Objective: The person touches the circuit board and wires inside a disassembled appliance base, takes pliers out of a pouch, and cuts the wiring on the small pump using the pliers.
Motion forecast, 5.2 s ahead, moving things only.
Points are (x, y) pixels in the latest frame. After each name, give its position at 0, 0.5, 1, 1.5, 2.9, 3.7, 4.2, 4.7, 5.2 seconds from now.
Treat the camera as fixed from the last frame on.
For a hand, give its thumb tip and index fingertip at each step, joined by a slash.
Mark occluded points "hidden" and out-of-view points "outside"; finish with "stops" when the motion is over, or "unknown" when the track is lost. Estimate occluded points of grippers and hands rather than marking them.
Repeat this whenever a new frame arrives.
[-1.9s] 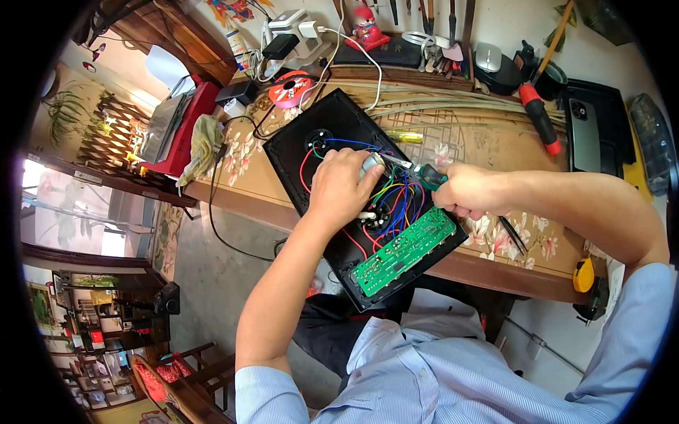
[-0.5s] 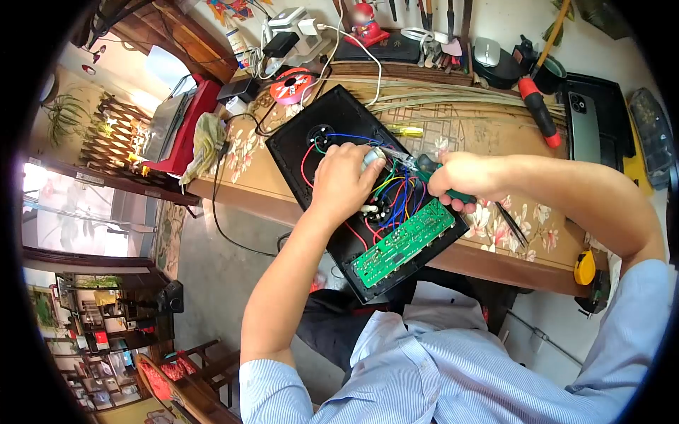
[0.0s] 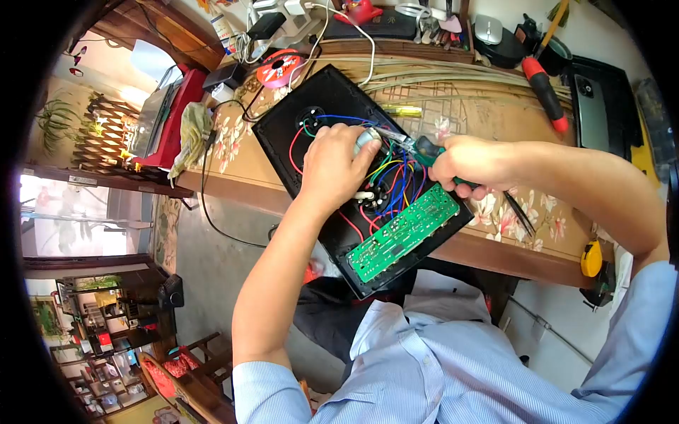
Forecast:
green-handled needle-nose pliers: (426, 152) (484, 142) (457, 139) (512, 141) stops
right hand: (437, 181)/(446, 183) (486, 171)/(495, 165) (462, 141)/(466, 122) (390, 131)/(389, 124) stops

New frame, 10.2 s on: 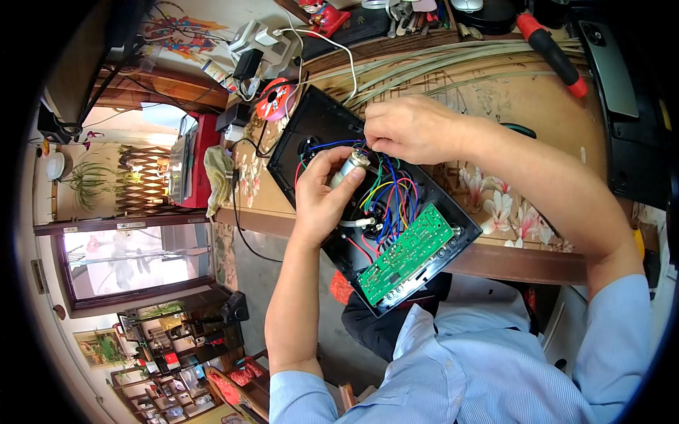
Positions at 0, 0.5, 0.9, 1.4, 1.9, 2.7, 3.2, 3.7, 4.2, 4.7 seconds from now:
small cylindrical pump: (351, 167) (351, 168) (358, 167) (365, 162) stops
left hand: (359, 172)/(351, 154) (360, 171)/(352, 153) (371, 169)/(360, 148) stops

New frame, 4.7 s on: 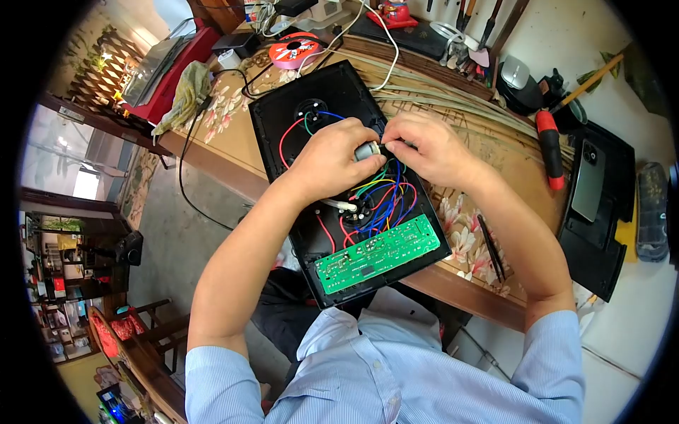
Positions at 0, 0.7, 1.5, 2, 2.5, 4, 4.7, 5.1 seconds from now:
green-handled needle-nose pliers: (472, 191) (472, 191) (472, 191) (472, 191) (479, 187) (431, 185) (420, 181) (421, 182)
left hand: (380, 162)/(375, 141) (381, 162)/(375, 141) (391, 146)/(379, 136) (399, 141)/(380, 142) (378, 137)/(388, 137) (386, 135)/(390, 136) (384, 137)/(388, 139) (370, 134)/(373, 128)
right hand: (392, 146)/(393, 141) (394, 146)/(393, 140) (482, 272)/(500, 261) (493, 263)/(506, 265) (482, 204)/(494, 192) (441, 215)/(434, 205) (416, 205)/(417, 203) (419, 203)/(425, 202)

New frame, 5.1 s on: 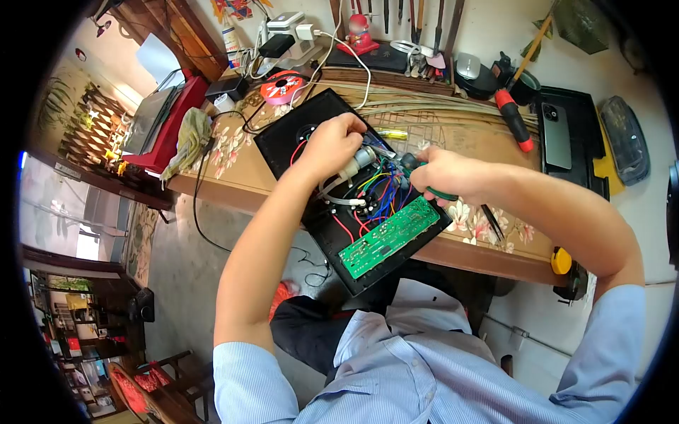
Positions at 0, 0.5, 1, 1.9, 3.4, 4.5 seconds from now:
green-handled needle-nose pliers: (411, 163) (409, 164) (410, 165) (410, 165) (410, 166) (439, 168)
left hand: (362, 141)/(363, 137) (367, 162)/(358, 150) (369, 161)/(359, 151) unknown
right hand: (414, 183)/(418, 183) (410, 187)/(422, 191) (412, 188)/(421, 190) (411, 190)/(420, 193) (407, 188)/(419, 193) (448, 188)/(454, 196)

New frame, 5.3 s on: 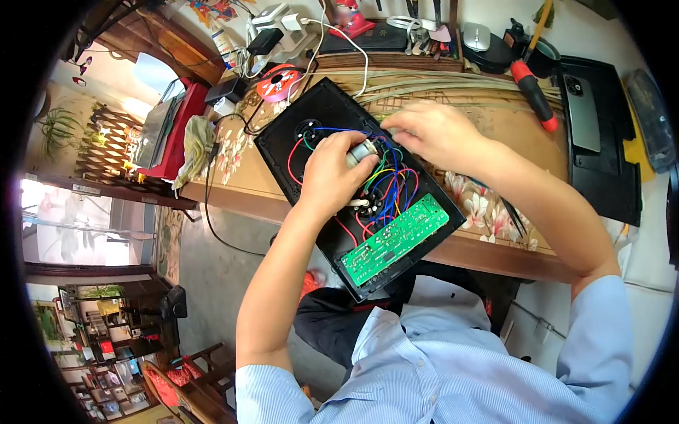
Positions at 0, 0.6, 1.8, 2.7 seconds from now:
right hand: (400, 140)/(397, 127) (384, 140)/(384, 136) (386, 140)/(386, 136) (469, 186)/(479, 167)

